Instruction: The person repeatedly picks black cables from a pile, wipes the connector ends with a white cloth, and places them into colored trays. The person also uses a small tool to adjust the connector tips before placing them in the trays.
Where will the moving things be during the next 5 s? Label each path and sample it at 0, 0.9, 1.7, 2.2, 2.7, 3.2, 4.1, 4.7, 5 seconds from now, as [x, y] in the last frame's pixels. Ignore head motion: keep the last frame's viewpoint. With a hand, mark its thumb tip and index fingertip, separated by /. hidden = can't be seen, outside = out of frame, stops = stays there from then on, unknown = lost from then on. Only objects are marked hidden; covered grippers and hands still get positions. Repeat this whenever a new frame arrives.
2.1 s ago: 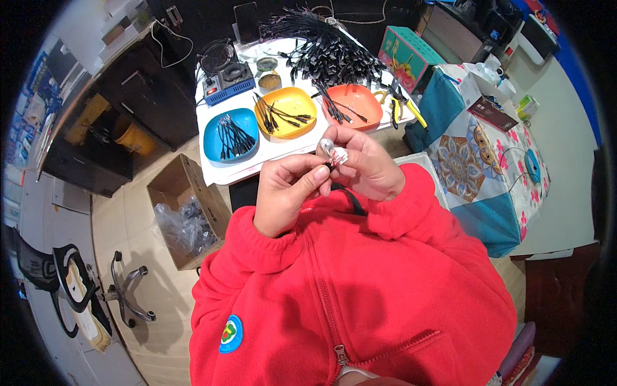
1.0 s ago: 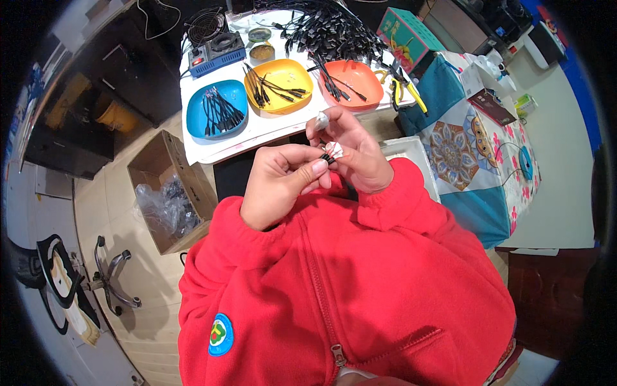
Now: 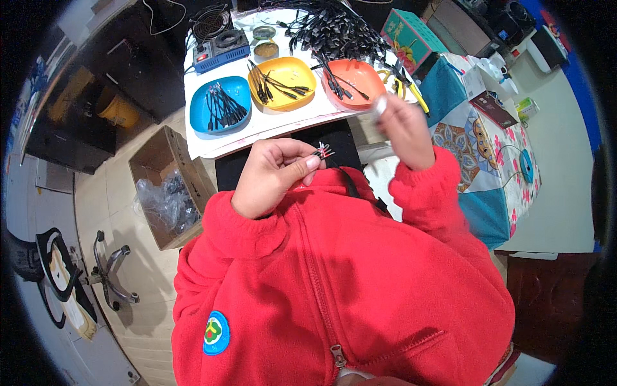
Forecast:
black cable bundle with stripped ends: [321, 153] [330, 159] [324, 165] [323, 173] [326, 183] [319, 174] [323, 179] [312, 170] [300, 147]
left hand: [316, 161]/[321, 162] [315, 176]/[321, 163] [317, 173]/[320, 166] [315, 183]/[320, 174] [322, 187]/[327, 180] [306, 175]/[318, 169] [314, 178]/[324, 172] [306, 175]/[312, 165] [294, 154]/[299, 144]
right hand: [366, 106]/[362, 95] [343, 163]/[335, 164] [342, 169]/[338, 163] [344, 178]/[341, 165] [346, 180]/[344, 173] [348, 176]/[340, 161] [337, 173]/[340, 167] [333, 171]/[333, 158] [318, 148]/[320, 139]

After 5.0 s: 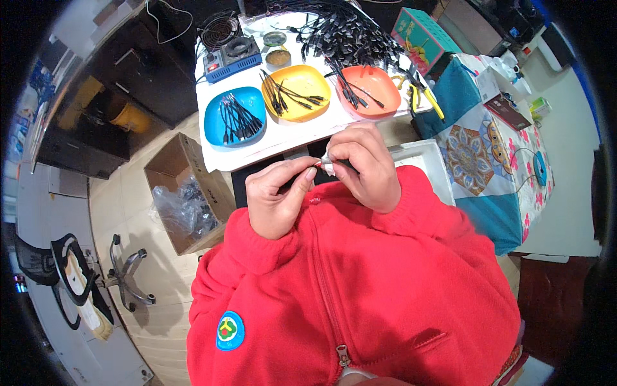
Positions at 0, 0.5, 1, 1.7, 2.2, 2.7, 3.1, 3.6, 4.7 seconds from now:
black cable bundle with stripped ends: [317, 164] [274, 56] [279, 68] [242, 50] [232, 55] [233, 55] [229, 50] [296, 36] [236, 121]
left hand: [311, 172]/[316, 161] [273, 58]/[274, 54] [274, 68]/[278, 64] [243, 51]/[244, 46] [227, 56]/[229, 54] [225, 56]/[227, 56] [225, 50]/[226, 48] [294, 37]/[294, 32] [236, 112]/[225, 118]
right hand: [335, 164]/[336, 156] [335, 133]/[331, 124] [329, 145]/[323, 133] [327, 145]/[324, 134] [324, 145]/[322, 135] [326, 146]/[324, 137] [330, 147]/[326, 137] [302, 116]/[286, 91] [380, 191]/[383, 190]

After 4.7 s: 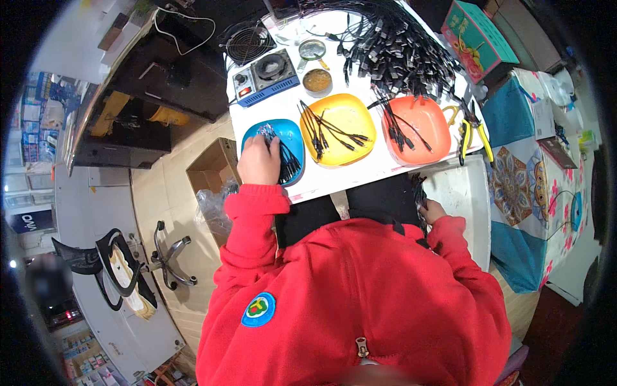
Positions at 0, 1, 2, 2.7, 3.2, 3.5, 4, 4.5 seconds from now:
black cable bundle with stripped ends: hidden [296, 192] [306, 180] [308, 173] [296, 173] [289, 166] [312, 164] [329, 184]
left hand: [274, 140]/[263, 145] [293, 196]/[303, 195] [299, 183]/[306, 177] [301, 176]/[308, 175] [289, 175]/[296, 171] [286, 168]/[292, 165] [297, 153]/[303, 145] [321, 175]/[329, 169]
right hand: [419, 207]/[423, 205] [300, 173]/[291, 165] [309, 170]/[307, 165] [313, 166]/[310, 162] [317, 143]/[321, 149] [325, 113]/[329, 113] [325, 167]/[331, 162] [349, 180]/[351, 172]

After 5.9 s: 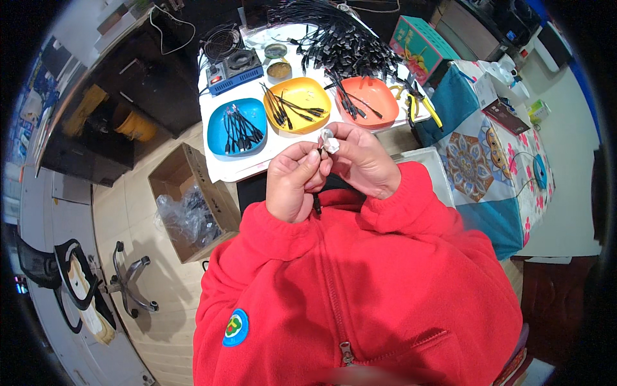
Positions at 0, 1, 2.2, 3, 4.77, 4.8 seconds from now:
black cable bundle with stripped ends: [320, 154] [310, 147] [321, 140] [321, 154] [307, 165] [310, 165]
left hand: [314, 151]/[323, 149] [307, 147]/[315, 149] [316, 139]/[322, 135] [318, 160]/[324, 160] [306, 177]/[316, 176] [307, 178]/[317, 177]
right hand: [330, 140]/[318, 137] [350, 87]/[351, 87] [330, 137]/[329, 127] [339, 117]/[328, 119] [349, 110]/[336, 107] [350, 110]/[335, 108]

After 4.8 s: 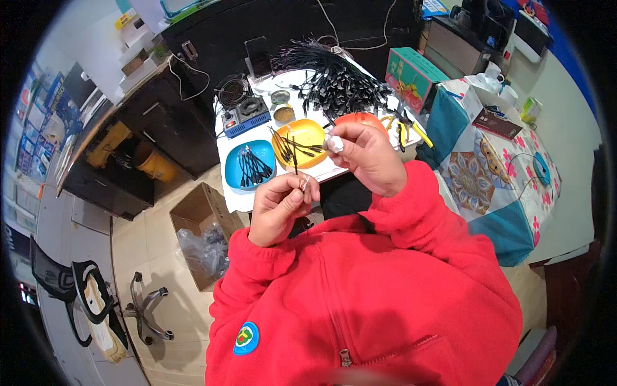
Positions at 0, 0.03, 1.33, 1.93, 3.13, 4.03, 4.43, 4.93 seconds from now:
black cable bundle with stripped ends: [302, 185] [304, 185] [332, 174] [336, 185] [328, 187] [328, 200] [334, 198] [333, 199]
left hand: [301, 195]/[310, 194] [302, 195]/[310, 195] [327, 176]/[337, 177] [332, 188]/[340, 190] [325, 190]/[331, 191] [324, 203]/[329, 205] [324, 211]/[329, 196] [329, 207]/[329, 199]
right hand: [331, 139]/[322, 139] [332, 139]/[322, 139] [344, 167]/[339, 160] [344, 174]/[336, 169] [333, 169]/[329, 165] [343, 200]/[338, 188] [341, 197]/[341, 199] [346, 199]/[348, 190]

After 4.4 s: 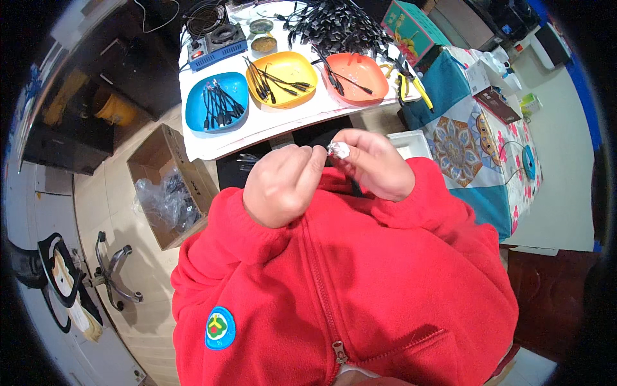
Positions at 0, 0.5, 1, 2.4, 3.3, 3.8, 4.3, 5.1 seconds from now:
black cable bundle with stripped ends: [327, 152] [326, 153] [322, 158] [326, 176] [328, 173] [326, 186] [318, 163] [293, 99]
left hand: [313, 168]/[323, 150] [319, 162]/[320, 153] [316, 165]/[319, 161] [319, 178]/[325, 171] [320, 175]/[323, 170] [320, 183]/[329, 176] [314, 167]/[321, 162] [288, 107]/[289, 95]
right hand: [335, 152]/[333, 154] [341, 155]/[346, 145] [343, 162]/[344, 146] [339, 178]/[342, 162] [343, 173]/[335, 174] [341, 183]/[345, 178] [336, 169]/[336, 151] [311, 103]/[308, 84]

